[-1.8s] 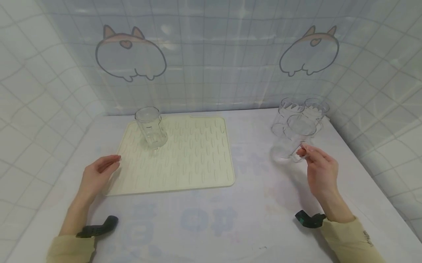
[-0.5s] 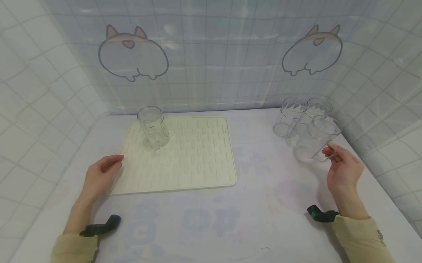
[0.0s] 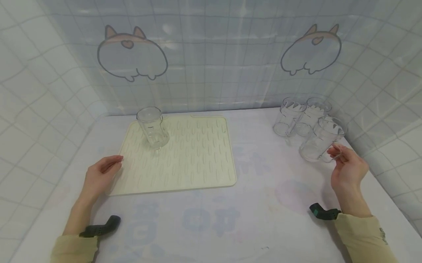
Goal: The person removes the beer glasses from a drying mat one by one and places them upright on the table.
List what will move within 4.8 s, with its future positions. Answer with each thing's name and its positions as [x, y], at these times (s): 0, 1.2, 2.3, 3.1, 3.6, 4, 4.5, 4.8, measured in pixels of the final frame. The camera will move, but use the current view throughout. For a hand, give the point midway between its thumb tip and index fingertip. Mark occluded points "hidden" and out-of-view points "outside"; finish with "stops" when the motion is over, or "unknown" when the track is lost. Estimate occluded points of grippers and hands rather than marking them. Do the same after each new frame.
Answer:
clear beer glass with handle: [320, 140] [330, 142] stops
right hand: [337, 145] [346, 148] [344, 149] [353, 150] [349, 153] [324, 156] [298, 157] [283, 158]

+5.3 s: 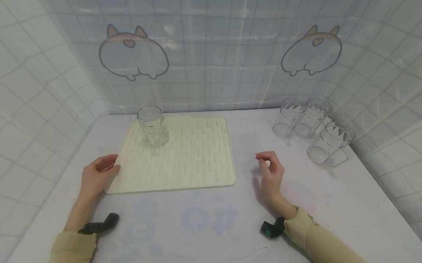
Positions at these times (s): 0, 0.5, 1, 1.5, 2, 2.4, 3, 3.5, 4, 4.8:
right hand: [255, 159] [233, 158] [216, 157] [198, 153] [174, 150] [158, 146] [144, 135] stops

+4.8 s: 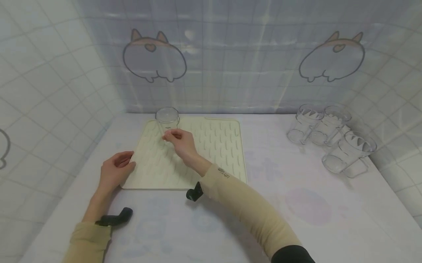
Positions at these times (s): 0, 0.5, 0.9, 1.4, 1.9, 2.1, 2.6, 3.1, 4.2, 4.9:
clear beer glass with handle: [169, 127] [169, 129] [172, 129] [177, 128] [184, 131] [186, 132] [196, 135] [207, 137] [230, 138] [237, 140]
right hand: [158, 134] [159, 135] [162, 135] [169, 135] [176, 139] [179, 140] [189, 143] [200, 144] [223, 147] [231, 149]

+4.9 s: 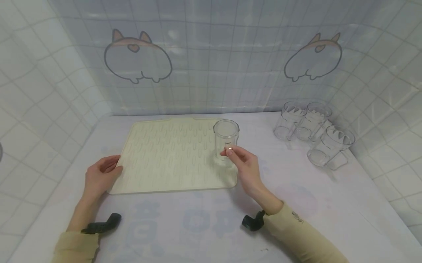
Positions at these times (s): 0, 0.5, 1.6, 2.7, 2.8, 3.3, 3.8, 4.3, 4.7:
clear beer glass with handle: [226, 141] [228, 140] [230, 137] [232, 134] [231, 134] [231, 136] stops
left hand: [112, 161] [112, 162] [112, 162] [114, 155] [117, 154] [143, 148] [167, 146] [187, 145] [201, 142]

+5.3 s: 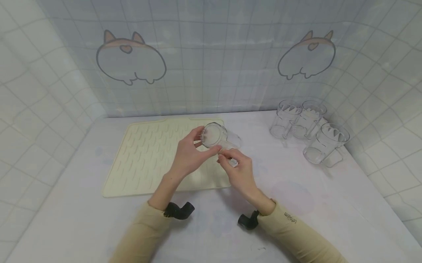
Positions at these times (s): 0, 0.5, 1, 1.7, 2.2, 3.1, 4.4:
clear beer glass with handle: [221, 137] [220, 141] [217, 141] [215, 138] [212, 136] [208, 131] [209, 128]
left hand: [206, 137] [207, 139] [206, 139] [203, 137] [199, 134] [192, 129] [190, 128]
right hand: [212, 156] [212, 161] [210, 161] [209, 158] [212, 154] [222, 145] [221, 148]

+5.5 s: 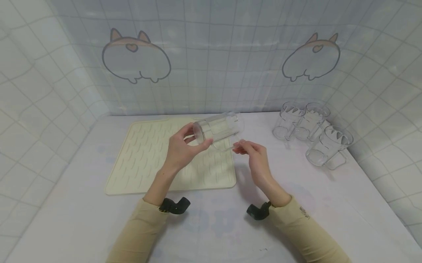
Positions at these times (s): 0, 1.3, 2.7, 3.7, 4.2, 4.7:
clear beer glass with handle: [218, 128] [220, 130] [221, 137] [218, 140] [222, 140] [232, 139]
left hand: [200, 136] [205, 142] [207, 152] [209, 156] [198, 153] [178, 153]
right hand: [233, 143] [238, 138] [231, 143] [226, 147] [229, 147] [238, 147]

